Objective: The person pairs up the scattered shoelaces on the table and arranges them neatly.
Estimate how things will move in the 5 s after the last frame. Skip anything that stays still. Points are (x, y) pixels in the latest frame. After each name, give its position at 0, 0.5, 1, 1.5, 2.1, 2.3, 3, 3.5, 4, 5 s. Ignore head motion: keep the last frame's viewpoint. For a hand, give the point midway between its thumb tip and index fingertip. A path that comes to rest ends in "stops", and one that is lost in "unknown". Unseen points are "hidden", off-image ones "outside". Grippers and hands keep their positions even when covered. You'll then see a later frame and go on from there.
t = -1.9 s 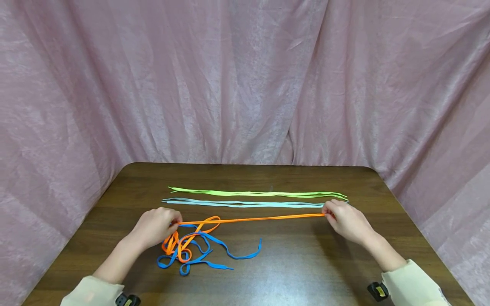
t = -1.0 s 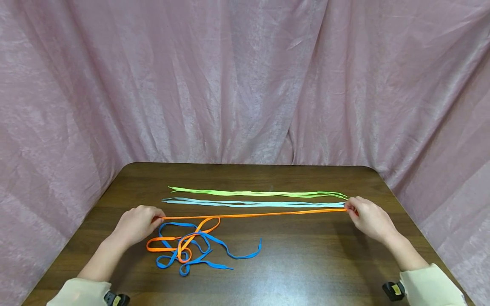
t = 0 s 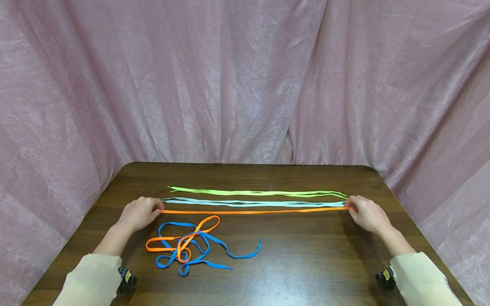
left hand: (161, 211) (162, 209) (162, 213) (163, 213) (163, 213) (164, 213) (168, 215) (171, 227) (173, 236) (172, 233)
right hand: (346, 208) (342, 208) (342, 212) (343, 213) (342, 213) (341, 213) (334, 210) (315, 209) (294, 212) (258, 211)

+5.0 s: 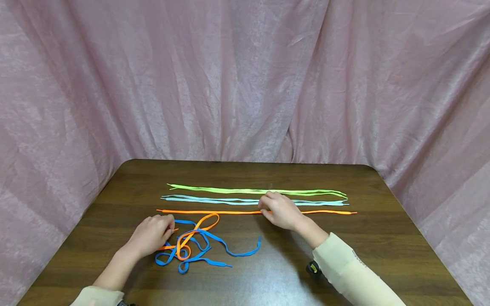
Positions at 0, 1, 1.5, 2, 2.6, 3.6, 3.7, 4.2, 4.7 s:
orange shoelace: (188, 236) (188, 236) (187, 236) (188, 236) (190, 236) (212, 234) (215, 231) (218, 226) (231, 217)
left hand: (171, 231) (157, 217) (149, 220) (149, 219) (147, 221) (143, 218) (142, 218) (139, 217) (139, 215)
right hand: (258, 209) (229, 217) (215, 223) (214, 225) (211, 219) (243, 205) (247, 206) (263, 207) (279, 208)

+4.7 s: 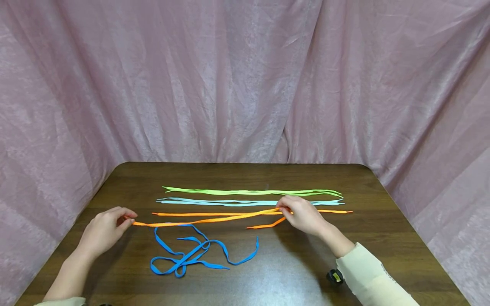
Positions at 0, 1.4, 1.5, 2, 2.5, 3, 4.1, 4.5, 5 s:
orange shoelace: (228, 218) (243, 213) (243, 212) (246, 212) (248, 213) stops
left hand: (134, 218) (142, 215) (142, 213) (146, 210) (150, 211) (152, 213) stops
right hand: (276, 208) (318, 208) (320, 208) (329, 209) (334, 209) (335, 210) (337, 212) (336, 212) (326, 209)

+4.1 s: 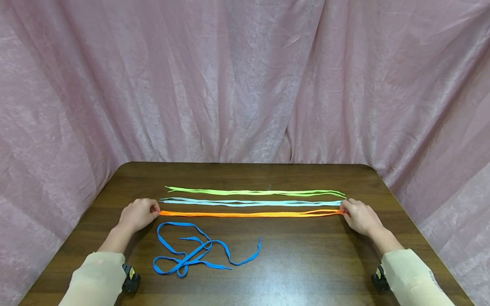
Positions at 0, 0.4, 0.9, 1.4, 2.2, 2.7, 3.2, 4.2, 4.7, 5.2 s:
dark blue shoelace: (191, 256) (191, 256) (191, 256) (191, 256) (191, 256) (191, 256) (205, 245) (205, 250) (205, 256) (206, 252)
left hand: (157, 213) (157, 214) (155, 214) (160, 216) (184, 230) (194, 240) (200, 245) (199, 254) (199, 259) (195, 255)
right hand: (340, 213) (339, 213) (329, 210) (307, 213) (266, 238) (253, 251) (254, 254) (267, 229) (280, 225) (299, 220)

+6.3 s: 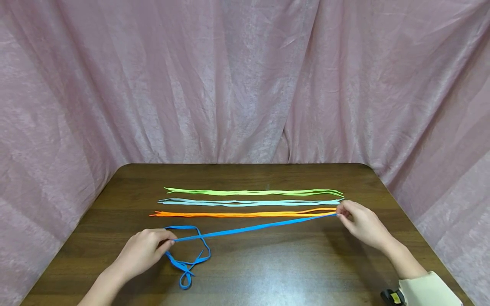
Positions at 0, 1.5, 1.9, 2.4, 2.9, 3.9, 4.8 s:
dark blue shoelace: (227, 232) (251, 219) (251, 219) (251, 222) (251, 224) (251, 224) (246, 224)
left hand: (174, 242) (155, 217) (157, 218) (157, 223) (154, 224) (153, 225) (153, 230)
right hand: (335, 214) (342, 214) (340, 215) (343, 219) (344, 222) (341, 223) (324, 218)

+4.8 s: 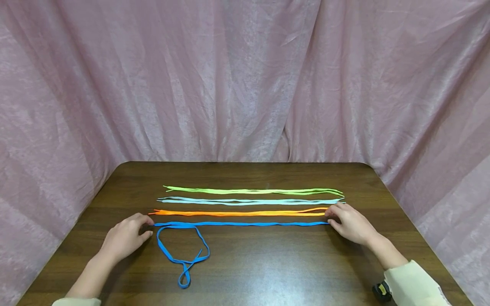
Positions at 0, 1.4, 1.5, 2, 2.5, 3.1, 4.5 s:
dark blue shoelace: (208, 255) (208, 255) (208, 255) (208, 255) (201, 259) (198, 260) (170, 234)
left hand: (152, 229) (171, 248) (172, 250) (171, 253) (171, 259) (170, 259) (157, 246)
right hand: (324, 218) (248, 230) (242, 232) (217, 239) (201, 251) (199, 258) (227, 236)

